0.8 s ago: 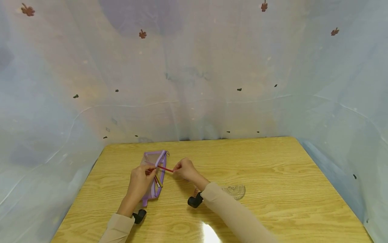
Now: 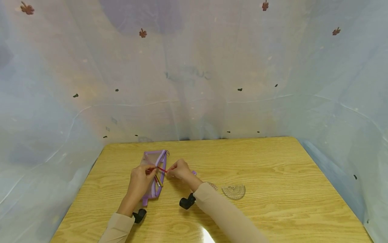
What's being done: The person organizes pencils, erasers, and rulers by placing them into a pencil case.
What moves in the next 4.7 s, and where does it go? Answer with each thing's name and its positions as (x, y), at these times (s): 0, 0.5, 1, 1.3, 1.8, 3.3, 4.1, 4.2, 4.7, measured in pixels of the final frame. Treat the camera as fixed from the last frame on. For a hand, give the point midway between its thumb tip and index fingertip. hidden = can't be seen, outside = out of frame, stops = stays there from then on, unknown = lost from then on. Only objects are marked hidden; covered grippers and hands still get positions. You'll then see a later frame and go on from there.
right hand: (164, 174) (163, 174) (160, 175) (159, 176) (156, 177) (156, 178) (165, 172) (167, 171) (175, 168)

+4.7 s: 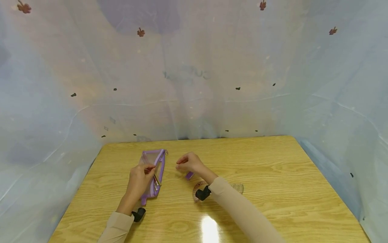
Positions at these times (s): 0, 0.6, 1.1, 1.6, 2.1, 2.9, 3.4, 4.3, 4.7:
right hand: (174, 167) (182, 167) (188, 169) (190, 173) (189, 174) (189, 176) (189, 176) (188, 174) (186, 172)

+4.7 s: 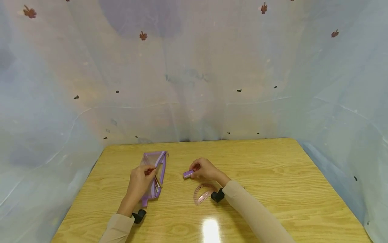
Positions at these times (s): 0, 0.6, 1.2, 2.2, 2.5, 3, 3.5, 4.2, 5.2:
small purple eraser: (189, 173) (184, 172) (179, 172) (169, 176) (168, 176) (166, 178) (164, 179) (162, 178) (159, 178)
right hand: (187, 174) (183, 172) (178, 172) (168, 176) (167, 177) (164, 178) (162, 179) (161, 178) (158, 178)

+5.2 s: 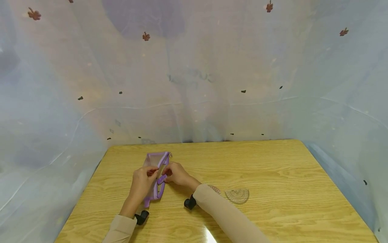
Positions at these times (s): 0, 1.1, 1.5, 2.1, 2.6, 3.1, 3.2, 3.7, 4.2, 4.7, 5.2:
right hand: (160, 179) (159, 176) (161, 173) (167, 173) (173, 173) (182, 173) (183, 174) (191, 177) (198, 180) (205, 183) (209, 187)

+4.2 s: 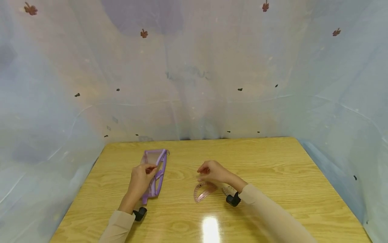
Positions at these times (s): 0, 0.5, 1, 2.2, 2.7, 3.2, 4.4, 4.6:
right hand: (196, 177) (202, 180) (206, 184) (202, 189) (203, 189) (204, 188) (207, 182) (207, 182)

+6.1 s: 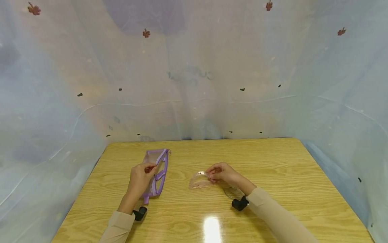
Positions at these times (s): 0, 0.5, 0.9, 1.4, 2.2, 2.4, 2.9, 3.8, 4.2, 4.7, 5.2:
pink transparent protractor: (201, 180) (197, 176) (194, 173) (191, 172) (184, 168) (182, 167) (178, 165) (171, 165) (169, 164) (166, 164) (164, 164)
right hand: (206, 175) (203, 172) (200, 170) (197, 168) (190, 164) (188, 164) (183, 162) (177, 161) (174, 161) (172, 161) (170, 161)

